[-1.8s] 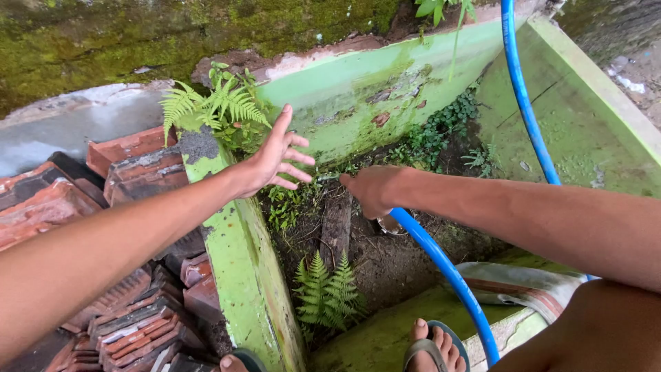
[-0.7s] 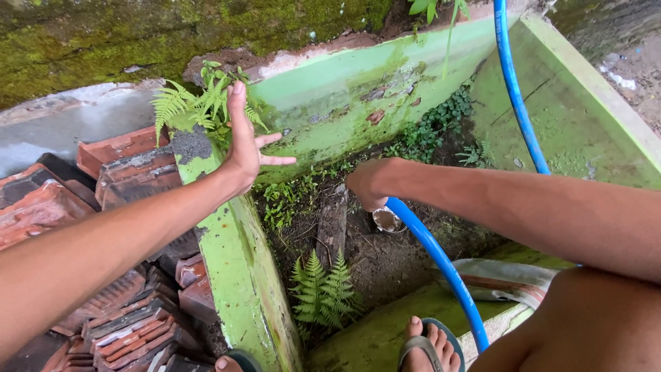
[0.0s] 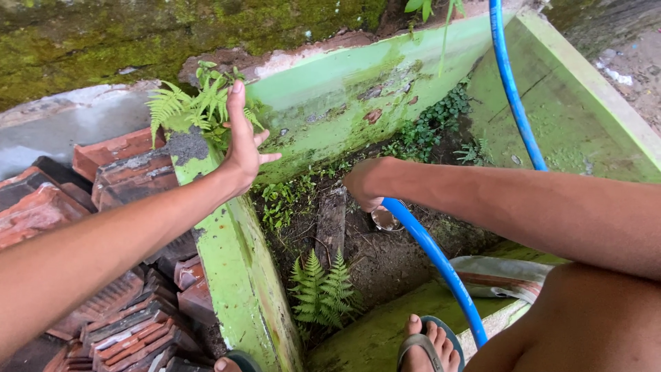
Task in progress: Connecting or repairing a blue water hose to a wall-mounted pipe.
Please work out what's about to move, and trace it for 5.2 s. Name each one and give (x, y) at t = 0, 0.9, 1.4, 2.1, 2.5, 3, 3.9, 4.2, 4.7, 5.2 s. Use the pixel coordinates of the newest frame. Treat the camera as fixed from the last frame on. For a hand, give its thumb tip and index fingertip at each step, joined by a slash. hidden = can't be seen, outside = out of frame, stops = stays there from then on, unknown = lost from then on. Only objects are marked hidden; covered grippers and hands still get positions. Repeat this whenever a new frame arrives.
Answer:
blue water hose: (442, 262) (431, 262) (428, 258) (401, 248) (373, 229) (340, 218) (338, 228) (334, 225) (329, 222) (327, 218)
left hand: (237, 86)/(234, 84) (261, 93)/(259, 89) (316, 164)/(302, 148) (299, 174)/(299, 159) (236, 106)/(237, 104) (196, 99)/(188, 83) (228, 82)/(242, 119) (203, 65)/(222, 104) (202, 64)/(228, 102) (222, 102)/(234, 116)
right hand: (385, 210)/(376, 199) (358, 212)/(329, 193) (354, 206)/(323, 187) (332, 205)/(316, 184) (315, 157)/(263, 118) (277, 152)/(233, 104) (265, 149)/(257, 140) (251, 138)/(248, 130) (244, 135)/(241, 128) (241, 143)/(242, 136)

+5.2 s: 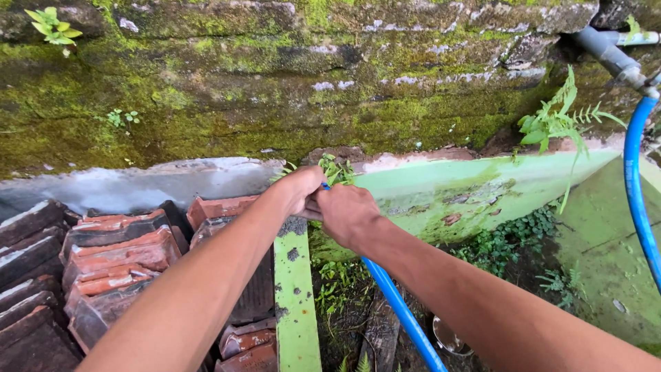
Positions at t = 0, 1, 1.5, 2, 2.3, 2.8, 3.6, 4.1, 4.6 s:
blue water hose: (408, 320) (435, 307) (455, 319) (478, 328) outside outside outside stops
left hand: (322, 178)/(329, 191) (330, 159)/(316, 189) (326, 150)/(302, 190) (360, 177)/(333, 196) (378, 183)/(359, 219) (391, 268)/(368, 283) (366, 291)/(381, 281) (339, 298)/(343, 282) (364, 304)/(359, 269)
right hand: (338, 224)/(338, 216) (360, 215)/(339, 172) (370, 201)/(346, 173) (392, 211)/(362, 181) (416, 256)/(382, 216) (419, 307)/(396, 284) (456, 319)/(434, 291) (457, 320)/(417, 280) (455, 321)/(413, 280)

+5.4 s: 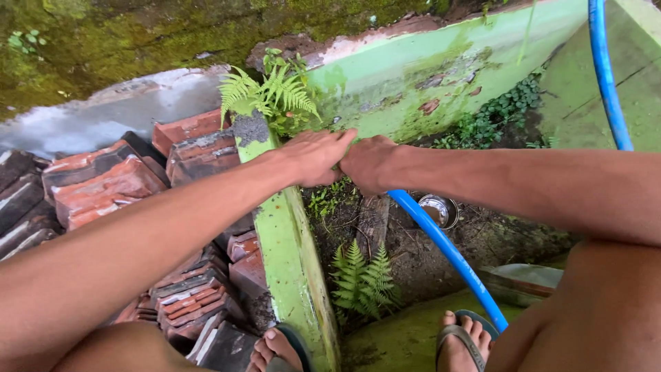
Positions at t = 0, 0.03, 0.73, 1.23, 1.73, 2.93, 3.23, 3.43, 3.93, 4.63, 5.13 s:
blue water hose: (451, 253) (450, 252) (453, 258) (452, 257) (452, 257) (448, 257) (447, 255) (443, 259) (439, 261) (397, 223) (391, 218)
left hand: (333, 174)/(350, 130) (332, 173)/(355, 126) (332, 182)/(358, 149) (335, 179)/(353, 165) (336, 182)/(351, 163) (323, 171)/(354, 154) (311, 165)/(340, 153) (310, 162)/(337, 153) (308, 161)/(342, 152) (297, 133)/(323, 129) (291, 124)/(307, 122)
right hand: (371, 188)/(368, 179) (371, 187)/(367, 178) (374, 194)/(371, 186) (373, 192)/(367, 184) (372, 192)/(369, 185) (370, 189)/(364, 184) (367, 179)/(352, 167) (364, 179)/(342, 164) (362, 184)/(346, 171) (344, 153)/(329, 136) (336, 152)/(314, 123)

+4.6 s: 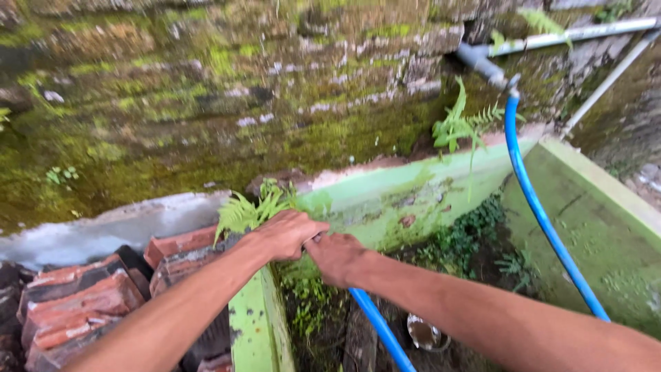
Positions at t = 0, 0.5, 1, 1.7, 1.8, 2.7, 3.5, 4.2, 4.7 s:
blue water hose: (386, 336) (379, 331) (386, 327) (380, 329) (378, 327) (389, 319) (386, 320) (391, 322) (380, 320)
left hand: (293, 244)/(316, 241) (288, 236)/(302, 235) (289, 242)/(301, 235) (287, 216)/(305, 203) (283, 210)/(302, 199) (271, 202)/(287, 187) (262, 182)/(265, 178) (267, 181)/(270, 180) (273, 189)/(275, 188)
right hand: (335, 264)/(321, 248) (327, 263)/(308, 236) (329, 261)/(307, 235) (328, 244)/(310, 214) (322, 241)/(305, 215) (324, 225)/(309, 208) (317, 229)/(294, 201) (326, 231)/(303, 207) (314, 230)/(302, 212)

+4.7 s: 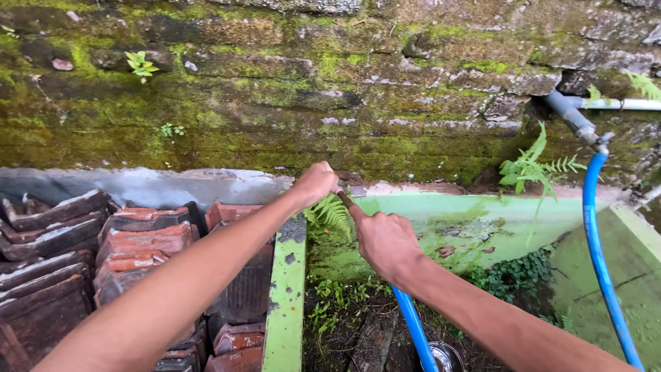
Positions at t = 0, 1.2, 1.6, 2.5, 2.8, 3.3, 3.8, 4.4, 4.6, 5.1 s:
blue water hose: (417, 335) (413, 337) (413, 335) (413, 361) outside outside outside outside outside (437, 346)
left hand: (333, 184)/(335, 184) (325, 178)/(330, 184) (296, 185)/(317, 178) (360, 269)/(367, 262) (389, 305)/(392, 295) (385, 316)/(396, 295) (364, 303)/(388, 281) (399, 218)/(401, 224) (404, 225)/(404, 228) (438, 231)/(443, 236)
right hand: (370, 232)/(361, 212) (374, 234)/(362, 214) (376, 235)/(362, 216) (377, 281)/(374, 273) (392, 324)/(399, 301) (401, 312)/(400, 301) (394, 311)/(392, 297) (401, 246)/(396, 235) (406, 249)/(403, 230) (442, 244)/(443, 230)

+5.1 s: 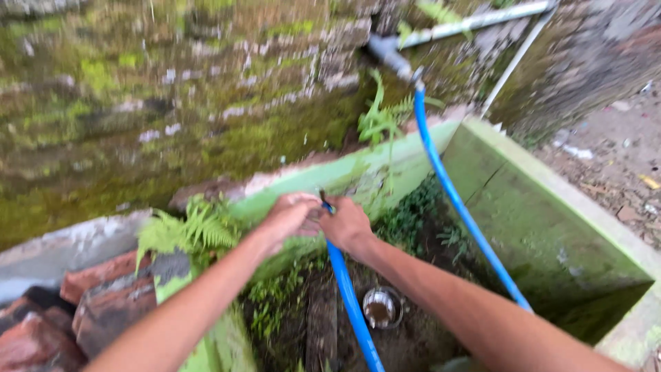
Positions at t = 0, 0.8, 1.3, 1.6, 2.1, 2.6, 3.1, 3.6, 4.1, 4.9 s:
blue water hose: (353, 310) (389, 258) (406, 258) (423, 257) (401, 248) (433, 256) (419, 256) (419, 261) (427, 267) (329, 354)
left hand: (317, 204)/(325, 205) (383, 146)/(380, 143) (385, 151)/(387, 137) (352, 153)/(341, 120) (323, 154)/(328, 130) (344, 157)/(361, 137) (336, 166)/(354, 140) (334, 157)/(347, 114) (316, 165)/(336, 120) (304, 328)/(320, 279)
right hand: (324, 214)/(326, 198) (381, 153)/(389, 135) (386, 146)/(402, 136) (411, 148)/(413, 141) (385, 166)/(387, 149) (410, 153)/(404, 160) (399, 161)/(392, 169) (396, 155)/(392, 170) (402, 158)/(397, 168) (295, 298)/(285, 301)

